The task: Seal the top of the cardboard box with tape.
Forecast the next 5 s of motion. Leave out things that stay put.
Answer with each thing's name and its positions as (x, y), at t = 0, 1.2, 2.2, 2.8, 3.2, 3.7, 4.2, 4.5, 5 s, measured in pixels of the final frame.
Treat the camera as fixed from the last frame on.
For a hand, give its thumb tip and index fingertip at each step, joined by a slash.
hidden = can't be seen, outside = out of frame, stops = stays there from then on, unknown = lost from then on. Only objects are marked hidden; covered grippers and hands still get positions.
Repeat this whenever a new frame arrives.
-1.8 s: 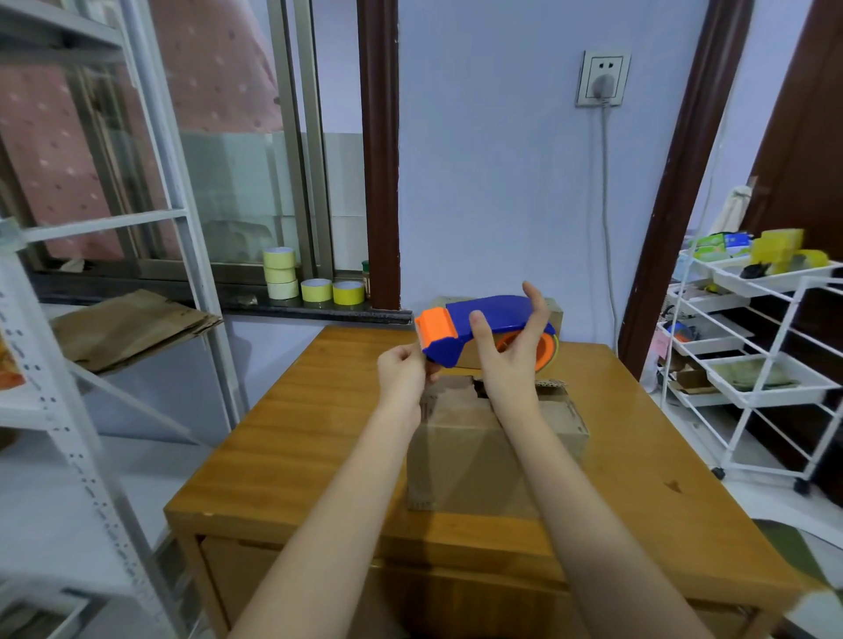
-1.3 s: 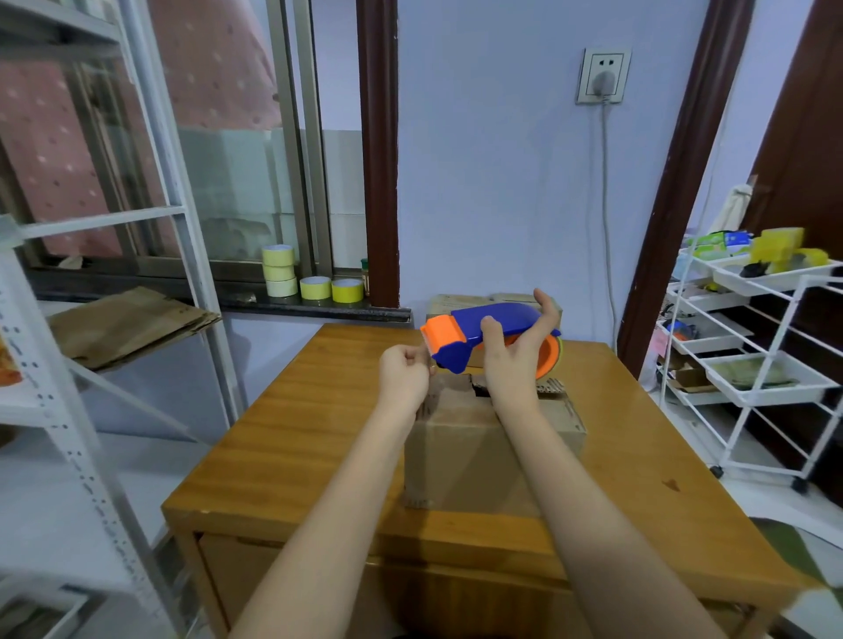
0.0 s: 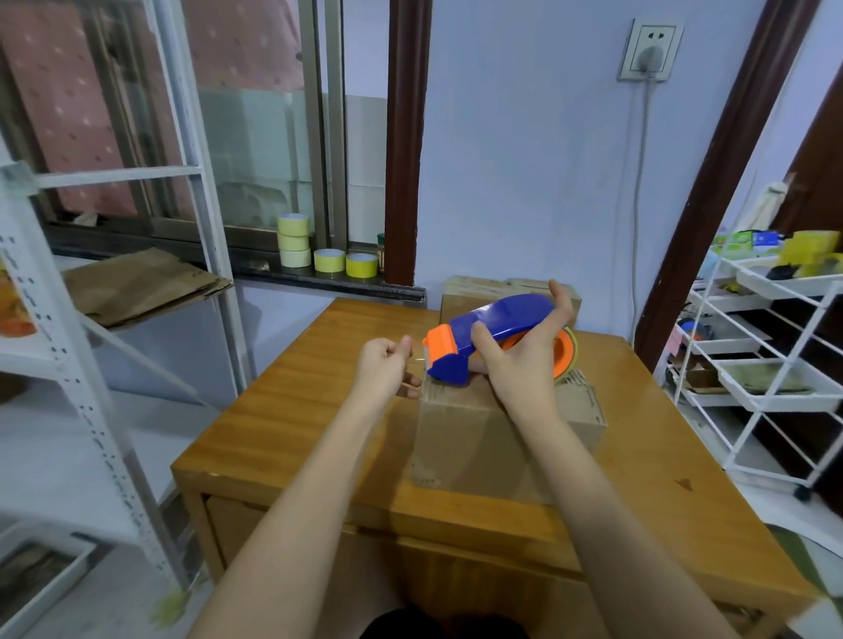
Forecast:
blue and orange tape dispenser with tape roll: (501, 336) (498, 348) (505, 341) (531, 341) stops
left hand: (405, 335)/(410, 354) (427, 364)/(438, 353) (477, 408)/(449, 354) (479, 411)/(429, 346) (491, 410)/(442, 360) (473, 391)/(433, 350) (475, 389)/(445, 388) (474, 381)/(438, 350) (487, 387)/(460, 344)
right hand: (476, 327)/(546, 282) (471, 327)/(524, 293) (468, 331)/(513, 296) (490, 344)/(526, 305) stops

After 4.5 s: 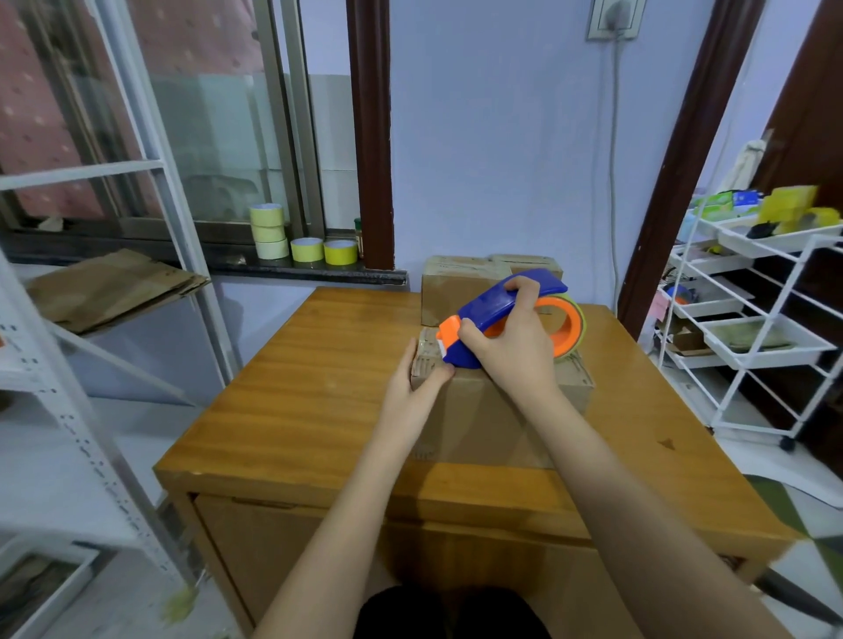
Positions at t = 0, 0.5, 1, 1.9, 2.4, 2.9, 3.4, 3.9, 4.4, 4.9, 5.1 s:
blue and orange tape dispenser with tape roll: (510, 320) (515, 320) (582, 313) (581, 300) (543, 302) (571, 319) (645, 316) (637, 310) (680, 350) (671, 358) (668, 349)
brown cardboard box: (495, 402) (495, 402) (500, 403) (494, 403) (458, 402) (463, 404) (472, 404) (466, 401) stops
left hand: (453, 359)/(417, 331) (465, 364)/(438, 323) (461, 367)/(434, 333) (492, 370)/(471, 330) (475, 360)/(460, 325) (482, 363)/(466, 327) (496, 368)/(494, 334) (561, 381)/(532, 331) (567, 382)/(532, 330) (568, 384)/(536, 330) (573, 392)/(537, 329)
right hand: (462, 318)/(502, 285) (462, 318)/(504, 284) (529, 311)/(568, 276) (508, 321)/(535, 269) (473, 318)/(501, 270) (514, 309)/(548, 277) (568, 326)/(600, 279) (547, 322)/(576, 279) (633, 331)/(693, 313) (607, 356)/(660, 321) (590, 352)/(642, 310)

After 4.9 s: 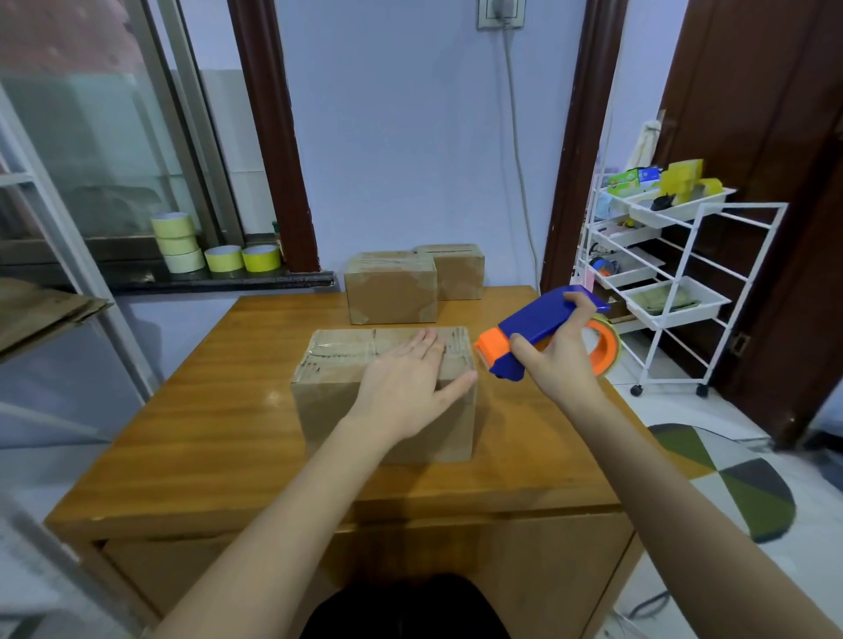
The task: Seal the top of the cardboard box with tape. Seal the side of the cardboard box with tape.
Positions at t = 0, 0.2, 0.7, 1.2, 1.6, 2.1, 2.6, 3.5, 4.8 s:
blue and orange tape dispenser with tape roll: (548, 332) (541, 325) (533, 346) (537, 326) (529, 353) (542, 412) (533, 437) stops
brown cardboard box: (385, 395) (384, 395) (383, 389) (384, 390) (383, 390) (384, 395) (385, 399) (388, 398) (401, 381)
left hand: (476, 367)/(447, 319) (482, 375)/(447, 317) (483, 379)/(447, 315) (481, 371)/(449, 314) (478, 371)/(446, 314) (476, 372)/(441, 320) (415, 330)/(418, 307) (417, 360)/(413, 334) (379, 295)/(378, 276)
right hand: (515, 335)/(559, 296) (499, 333)/(541, 288) (492, 342)/(518, 311) (512, 369)/(512, 301) (519, 396)/(509, 350) (555, 444)/(535, 384) (499, 340)/(493, 312) (448, 351)/(451, 324) (484, 354)/(486, 326)

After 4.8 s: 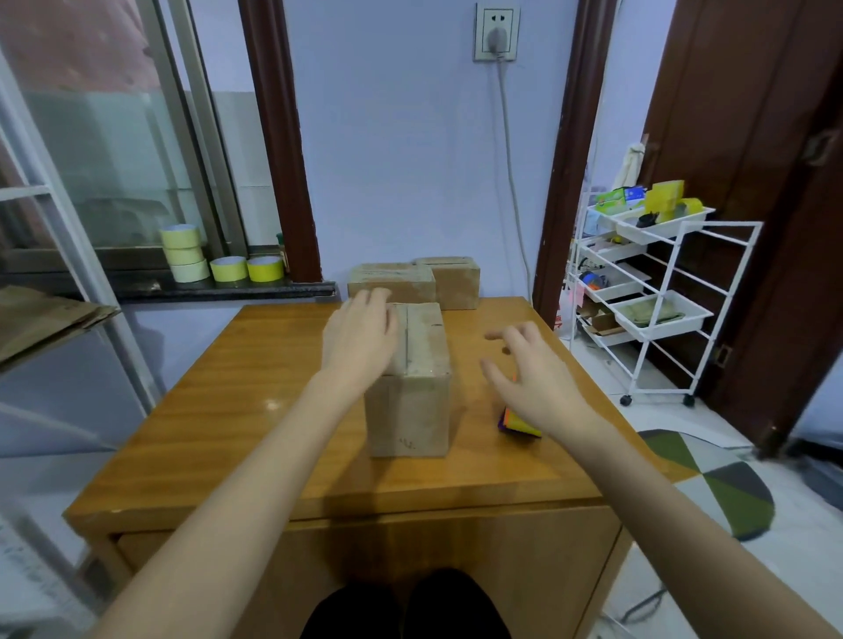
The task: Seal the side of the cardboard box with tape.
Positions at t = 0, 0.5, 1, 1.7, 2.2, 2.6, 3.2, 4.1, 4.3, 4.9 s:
blue and orange tape dispenser with tape roll: (520, 418) (542, 401) (543, 401) (588, 378) (572, 390) (552, 340) (536, 343) (517, 337) (514, 338) (523, 333)
left hand: (388, 300)/(385, 283) (538, 440)/(491, 374) (544, 432)/(508, 409) (573, 356)/(535, 368) (549, 297)/(512, 286) (463, 345)/(458, 359) (456, 347)/(475, 368) (432, 341)/(446, 357) (430, 345)/(444, 359) (445, 353)/(445, 348)
right hand: (483, 354)/(485, 329) (557, 442)/(552, 417) (543, 449)/(531, 421) (544, 410)/(540, 372) (517, 372)/(507, 343) (542, 300)/(557, 285) (509, 320)/(549, 294) (500, 323)/(556, 292) (492, 328)/(554, 295) (507, 319)/(577, 296)

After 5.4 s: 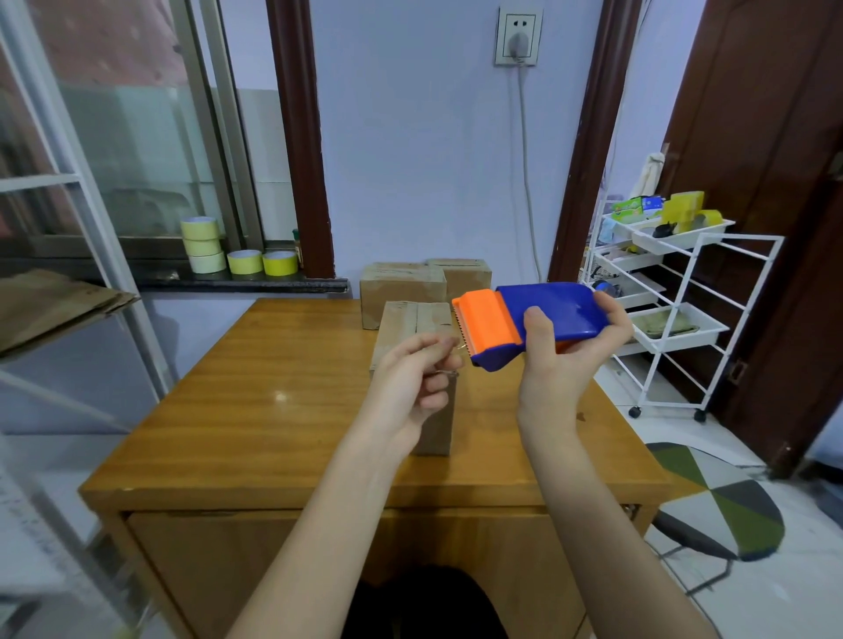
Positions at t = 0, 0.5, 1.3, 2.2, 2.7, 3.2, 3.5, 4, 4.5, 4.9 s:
blue and orange tape dispenser with tape roll: (533, 324) (529, 326) (543, 332) (557, 340) (546, 343) (537, 351) (535, 350) stops
left hand: (454, 345)/(459, 343) (440, 316)/(455, 335) (362, 324)/(365, 360) (333, 325)/(322, 360) (338, 338)/(329, 373) (364, 361)/(363, 394) (365, 366)/(369, 383) (403, 389)/(366, 345) (408, 399)/(393, 346) (445, 376)/(428, 317)
right hand: (531, 306)/(594, 289) (518, 311)/(587, 296) (520, 316)/(597, 287) (509, 339)/(564, 299) (498, 341)/(545, 301) (498, 350)/(539, 318) (495, 349)/(536, 317) stops

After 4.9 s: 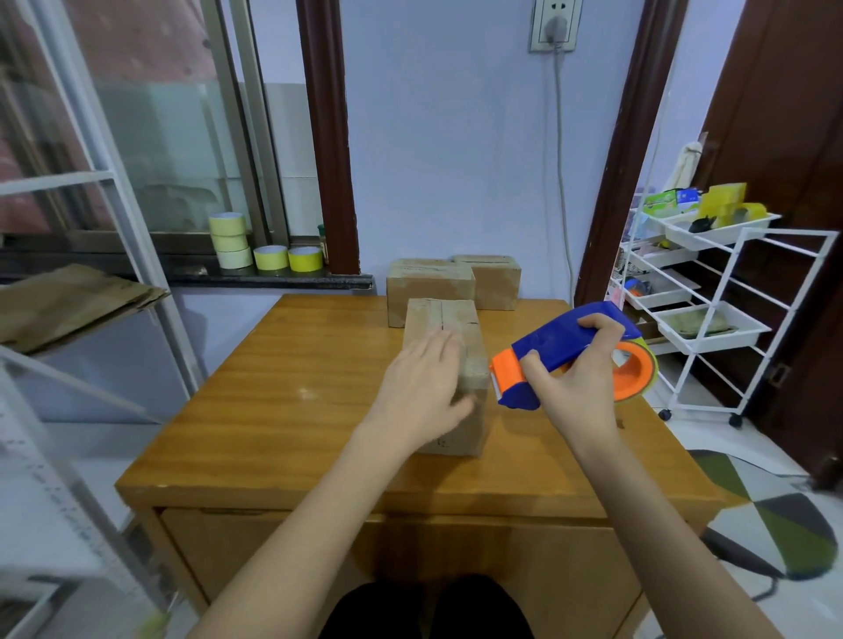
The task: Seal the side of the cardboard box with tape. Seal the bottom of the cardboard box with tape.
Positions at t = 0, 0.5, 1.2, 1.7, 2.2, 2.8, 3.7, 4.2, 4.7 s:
blue and orange tape dispenser with tape roll: (573, 354) (572, 355) (596, 354) (558, 317) (551, 343) (589, 340) (564, 396) (570, 410) (570, 410)
left hand: (481, 381)/(463, 319) (491, 371)/(495, 322) (469, 389)/(480, 361) (476, 370)/(487, 329) (470, 373)/(488, 328) (468, 376)/(489, 329) (479, 383)/(497, 332) (487, 393)/(487, 341) (401, 339)/(393, 327)
right hand: (529, 351)/(574, 320) (528, 351)/(574, 321) (575, 336)/(616, 319) (505, 314)/(534, 286) (495, 337)/(526, 314) (553, 338)/(564, 286) (566, 440)/(556, 395) (603, 447)/(597, 404) (488, 354)/(495, 325)

